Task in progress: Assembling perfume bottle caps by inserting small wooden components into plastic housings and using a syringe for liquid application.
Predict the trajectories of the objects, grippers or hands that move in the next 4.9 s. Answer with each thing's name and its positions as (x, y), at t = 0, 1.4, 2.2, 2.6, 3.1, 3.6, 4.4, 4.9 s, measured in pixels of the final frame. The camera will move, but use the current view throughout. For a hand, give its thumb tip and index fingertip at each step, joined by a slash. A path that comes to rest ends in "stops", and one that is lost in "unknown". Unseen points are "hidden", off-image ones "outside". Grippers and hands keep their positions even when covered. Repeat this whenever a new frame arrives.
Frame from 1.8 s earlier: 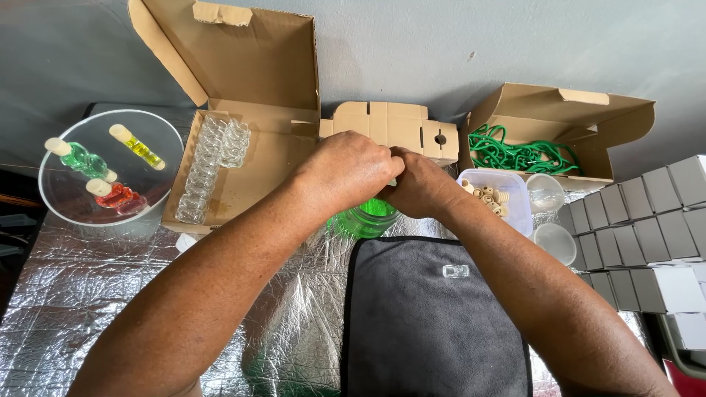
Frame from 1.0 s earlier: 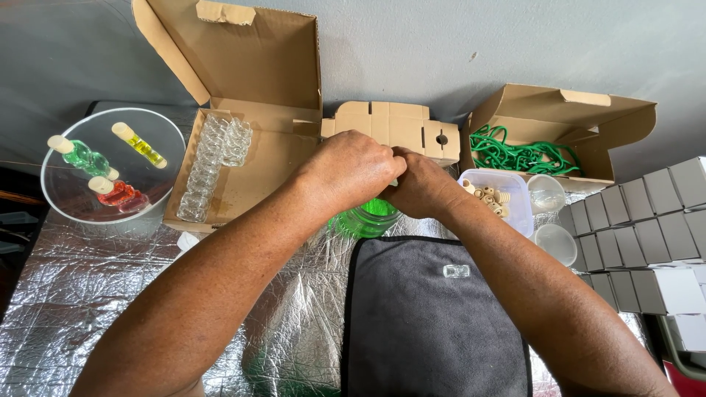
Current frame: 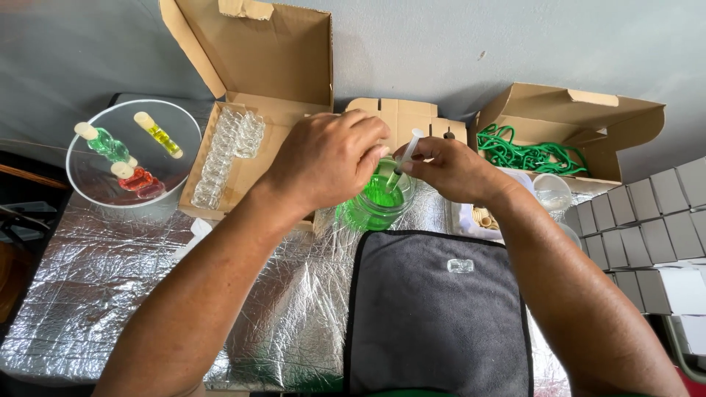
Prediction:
clear plastic syringe: (404, 160) (450, 151) (589, 167) (569, 163) (563, 163) (547, 168) (539, 173) (540, 175)
small clear glass bottle: (460, 266) (459, 264) (501, 227) (494, 225) (492, 222) (489, 223) (489, 231) (491, 233)
left hand: (384, 149)/(381, 141) (461, 273)/(461, 255) (520, 242)/(529, 225) (500, 202)/(522, 208) (487, 191)/(513, 203) (487, 193)/(511, 200) (499, 198)/(510, 209) (500, 200)/(512, 207)
right hand: (410, 167)/(400, 158) (446, 156)/(440, 147) (586, 174)/(605, 136) (555, 172)/(656, 117) (555, 172)/(630, 120) (540, 177)/(606, 121) (534, 182)/(592, 123) (534, 178)/(592, 126)

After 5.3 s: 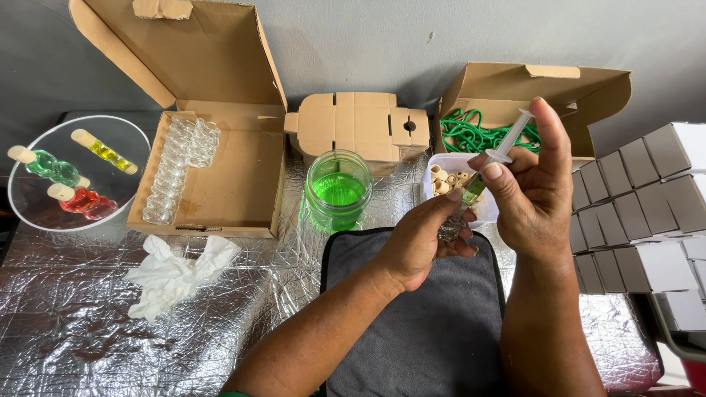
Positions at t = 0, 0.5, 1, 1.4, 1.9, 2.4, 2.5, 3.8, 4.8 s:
right hand: (488, 165)/(538, 105) (489, 166)/(532, 111) (489, 166)/(525, 117) (491, 165)/(525, 116) (490, 163)/(521, 117) (489, 164)/(520, 125) (491, 165)/(523, 122) (491, 163)/(511, 124) (494, 163)/(512, 129)

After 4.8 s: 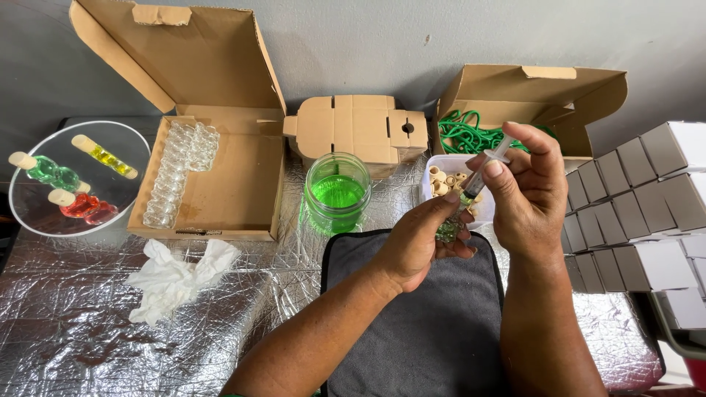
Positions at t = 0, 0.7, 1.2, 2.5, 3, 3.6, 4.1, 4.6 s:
clear plastic syringe: (485, 169) (486, 172) (483, 173) (485, 177) (493, 182) (480, 191) stops
small clear glass bottle: (448, 229) (449, 231) (447, 230) (449, 229) (463, 223) (455, 229) stops
left hand: (456, 193)/(475, 196) (459, 186)/(473, 211) (459, 185)/(472, 210) (459, 200)/(470, 212) (476, 234)/(479, 221) (462, 239)/(456, 223) (468, 242)/(454, 230) (467, 242)/(458, 226)
right hand: (492, 163)/(509, 130) (494, 164)/(513, 128) (491, 162)/(509, 130) (496, 163)/(510, 132) (500, 171)/(514, 137) (482, 188)/(488, 157) (479, 197)/(485, 170) (477, 198)/(481, 170)

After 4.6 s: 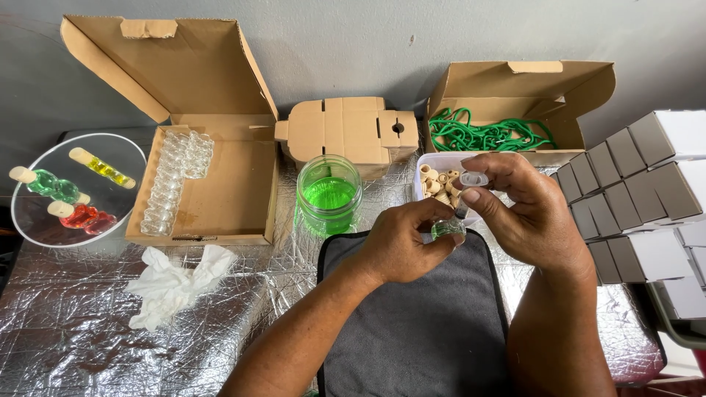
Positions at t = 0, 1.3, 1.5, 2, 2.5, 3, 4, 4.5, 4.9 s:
clear plastic syringe: (468, 192) (530, 179) (528, 176) (485, 170) (378, 161) (325, 182) hidden hidden hidden
small clear glass bottle: (447, 228) (446, 251) (446, 252) (435, 254) stops
left hand: (461, 239)/(451, 223) (452, 264)/(450, 241) (452, 266)/(453, 235) (446, 246)/(438, 216) (357, 157)/(335, 140) (331, 166)/(317, 160) (326, 165)/(320, 162) stops
right hand: (467, 194)/(470, 166) (543, 173)/(559, 139) (543, 171)/(564, 129) (498, 173)/(506, 145) (379, 167)/(386, 152) (330, 179)/(326, 164) (334, 185)/(334, 180) (331, 192)/(332, 178) (328, 190)/(329, 175)

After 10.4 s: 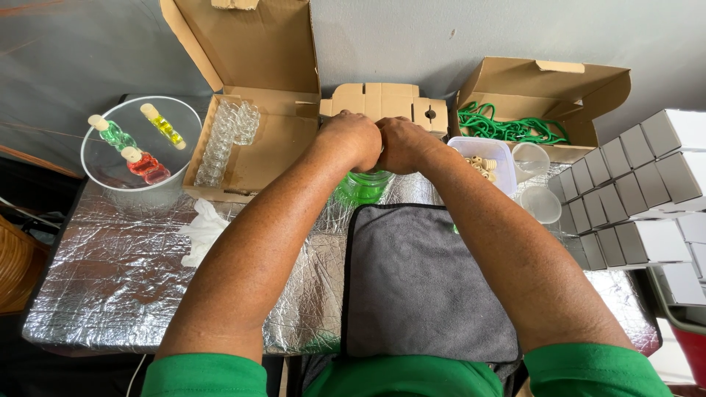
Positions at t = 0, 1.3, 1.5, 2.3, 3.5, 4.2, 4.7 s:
right hand: (366, 165)/(370, 151) (366, 164)/(368, 148) (367, 165)/(369, 150) (367, 164)/(369, 149) (366, 163)/(368, 151) (379, 158)/(377, 157) (381, 156)/(383, 154)

